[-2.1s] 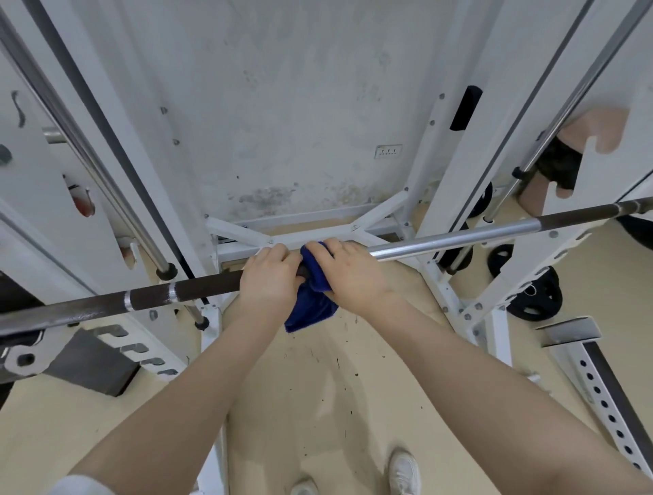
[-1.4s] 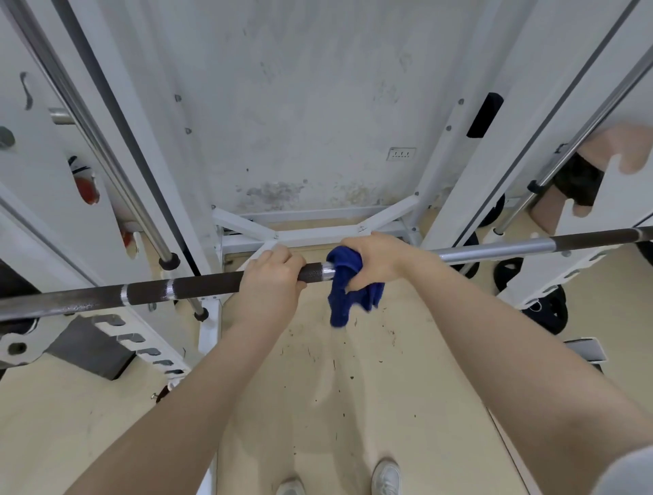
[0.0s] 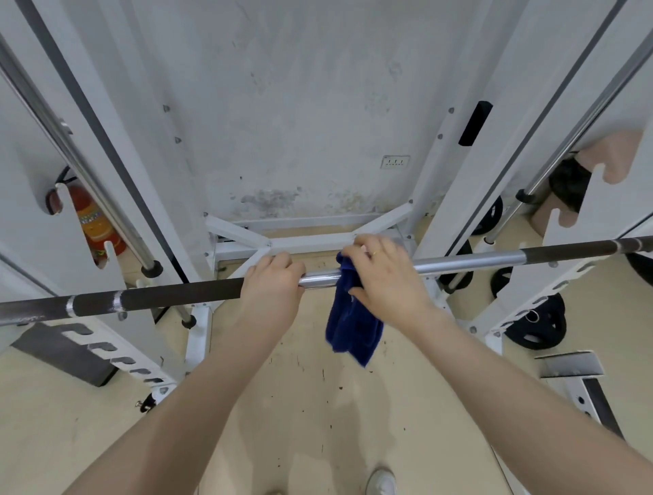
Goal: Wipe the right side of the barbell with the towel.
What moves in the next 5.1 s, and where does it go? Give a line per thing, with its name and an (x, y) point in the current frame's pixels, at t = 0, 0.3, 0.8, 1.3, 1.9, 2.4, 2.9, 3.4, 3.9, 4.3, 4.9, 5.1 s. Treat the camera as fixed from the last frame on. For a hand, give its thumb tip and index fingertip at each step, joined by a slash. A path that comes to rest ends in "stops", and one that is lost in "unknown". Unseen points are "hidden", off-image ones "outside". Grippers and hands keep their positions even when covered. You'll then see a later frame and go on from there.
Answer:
blue towel: (353, 311) (344, 300) (369, 285) (344, 296) (372, 305) (394, 296) (428, 296) (440, 299) (454, 273) (491, 264) (509, 287) (488, 266)
left hand: (298, 281)/(300, 271) (293, 310)/(295, 293) (296, 296)/(295, 283) (294, 285)/(295, 277) (368, 274)/(373, 246) (392, 265)/(390, 257) (386, 268)/(391, 258) (375, 301)/(390, 284) (395, 289)/(392, 267) (455, 269)/(449, 254) (465, 261)/(462, 251) (465, 259)/(463, 251)
right hand: (351, 293)/(346, 245) (349, 289)/(345, 262) (386, 276)/(384, 260) (358, 297)/(354, 268) (381, 275)/(378, 259) (403, 282)/(403, 261) (426, 276)/(426, 260) (432, 274)/(431, 257) (462, 283)/(466, 255) (505, 277)/(502, 245) (507, 252)/(494, 248) (490, 269)/(492, 252)

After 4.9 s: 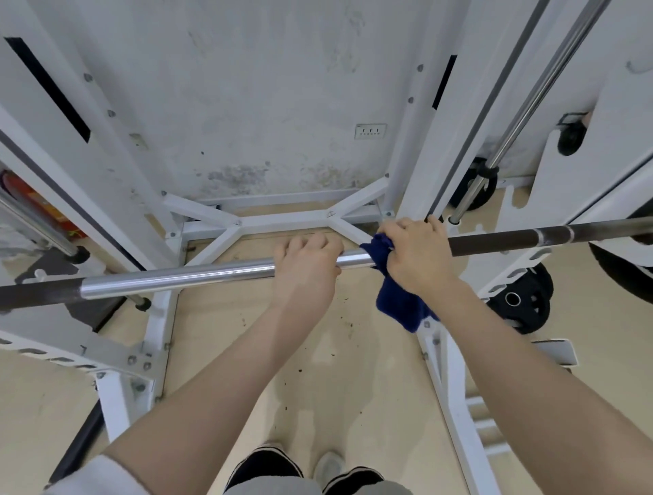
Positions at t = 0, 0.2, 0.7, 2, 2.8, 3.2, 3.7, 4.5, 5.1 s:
blue towel: (395, 288) (366, 264) (365, 269) (403, 272) (419, 272) (433, 264) (451, 252) (401, 272) (401, 274)
left hand: (334, 258)/(336, 246) (334, 256)/(338, 246) (335, 257)/(337, 241) (338, 257)/(338, 247) (405, 258)/(390, 240) (413, 244)/(406, 230) (406, 246)/(402, 243) (377, 230)/(380, 214) (374, 254)/(381, 240)
right hand: (393, 247)/(386, 240) (363, 268)/(377, 246) (377, 253)/(380, 250) (412, 224)/(425, 245) (412, 231)/(411, 228) (437, 220)/(426, 224) (467, 178)/(459, 210) (400, 270)/(396, 233) (413, 264)/(409, 241)

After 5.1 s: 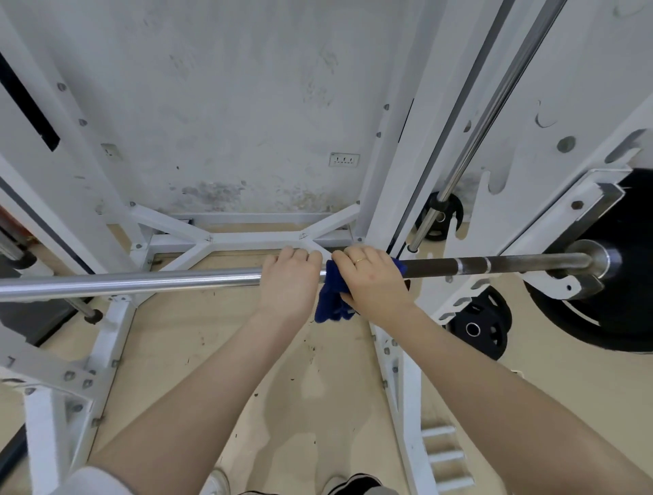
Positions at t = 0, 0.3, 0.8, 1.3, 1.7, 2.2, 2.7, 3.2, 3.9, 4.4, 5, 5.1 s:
blue towel: (333, 294) (354, 304) (361, 297) (403, 290) (363, 283) (337, 293) (346, 294) (382, 255) (402, 293) (414, 300) (357, 294) (395, 296)
left hand: (301, 272)/(311, 259) (303, 270)/(311, 257) (298, 273)/(311, 256) (322, 273)/(313, 254) (333, 267)/(330, 254) (329, 264)/(324, 264) (333, 264)/(325, 261) (330, 266)/(326, 258) (358, 292)/(360, 275) (360, 285)/(362, 270) (332, 268)/(336, 254) (331, 272)/(334, 260)
right hand: (345, 285)/(342, 262) (338, 295)/(337, 271) (364, 284)/(362, 268) (393, 272)/(396, 247) (343, 247)/(353, 232) (325, 253)/(333, 260) (333, 262)/(344, 266) (374, 245)/(382, 248) (402, 271)/(408, 261) (414, 272)/(416, 257) (366, 263)/(367, 247) (404, 256)/(404, 242)

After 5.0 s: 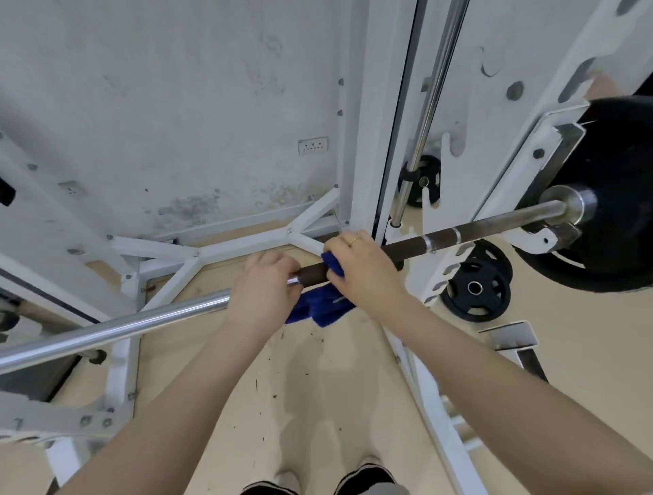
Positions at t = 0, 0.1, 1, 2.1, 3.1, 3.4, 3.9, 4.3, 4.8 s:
blue towel: (325, 296) (366, 288) (312, 301) (364, 282) (483, 224) (525, 244) (516, 241) (512, 244) (538, 237)
left hand: (294, 276)/(297, 260) (293, 280)/(295, 266) (297, 274)/(297, 264) (336, 270)/(343, 258) (439, 238)/(438, 224) (452, 237)/(439, 228) (474, 220)/(462, 210) (493, 225)/(469, 226) (507, 219)/(500, 204)
right hand: (329, 262)/(327, 245) (368, 246)/(365, 231) (320, 279)/(317, 265) (374, 263)/(366, 253) (493, 235)/(485, 213) (533, 215)/(528, 194) (535, 209)/(526, 196) (537, 208)/(524, 197) (562, 195)/(556, 186)

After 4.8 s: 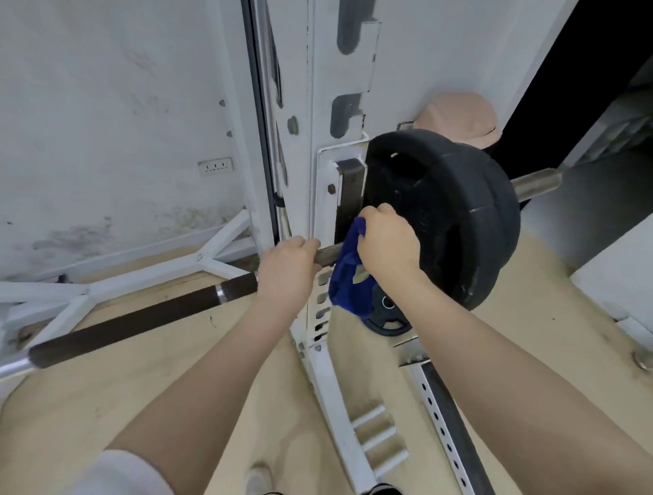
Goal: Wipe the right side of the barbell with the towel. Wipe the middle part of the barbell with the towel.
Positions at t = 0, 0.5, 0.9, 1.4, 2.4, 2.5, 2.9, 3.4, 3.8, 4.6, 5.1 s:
blue towel: (352, 274) (356, 269) (349, 283) (343, 279) (364, 263) (368, 254) (506, 159) (586, 148) (519, 205) (489, 204) (482, 213)
left hand: (318, 257)/(315, 240) (311, 259)/(314, 236) (312, 258)/(314, 237) (312, 268)/(313, 249) (347, 217)/(357, 198) (353, 202)/(367, 184) (484, 133)/(496, 114) (556, 169)/(546, 153) (508, 184)/(496, 181) (483, 193)/(479, 198) (486, 193)/(487, 201)
right hand: (368, 229)/(365, 220) (365, 226)/(353, 222) (345, 240)/(341, 234) (356, 242)/(359, 221) (390, 239)/(396, 220) (388, 214)/(386, 196) (542, 114)/(531, 94) (599, 131)/(603, 116) (518, 181)/(494, 178) (487, 220)/(483, 191) (480, 219)/(475, 192)

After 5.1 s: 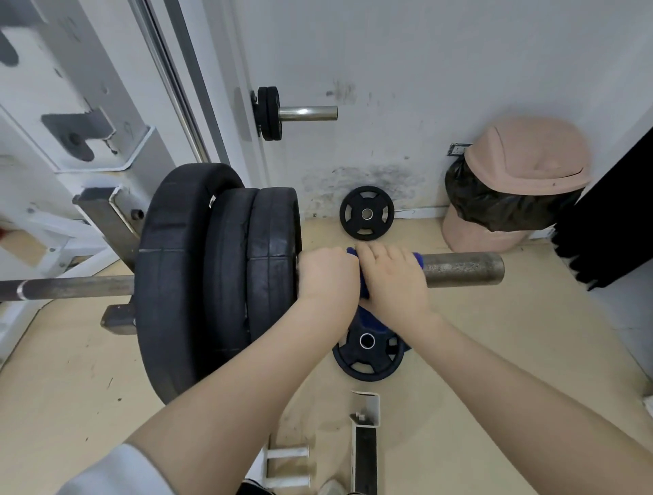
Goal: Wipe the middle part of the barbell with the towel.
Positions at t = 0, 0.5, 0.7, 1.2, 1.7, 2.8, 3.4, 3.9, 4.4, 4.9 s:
blue towel: (367, 286) (377, 304) (408, 267) (443, 283) (461, 289) (442, 282) (444, 233) (346, 269) (351, 288) (380, 266)
left hand: (333, 265)/(335, 275) (335, 273)/(337, 273) (332, 271)/(336, 272) (335, 266)/(340, 269) (388, 273)/(390, 255) (388, 268)/(387, 258) (374, 265)/(379, 252) (304, 275)/(325, 258) (303, 255)/(319, 240) (340, 273)/(344, 274)
right hand: (365, 293)/(365, 257) (357, 297)/(364, 254) (395, 294)/(405, 245) (465, 239)/(466, 248) (485, 245)/(473, 248) (486, 281)/(465, 262) (394, 279)/(403, 254) (329, 263)/(335, 260) (372, 293)/(356, 250) (336, 301)/(335, 266)

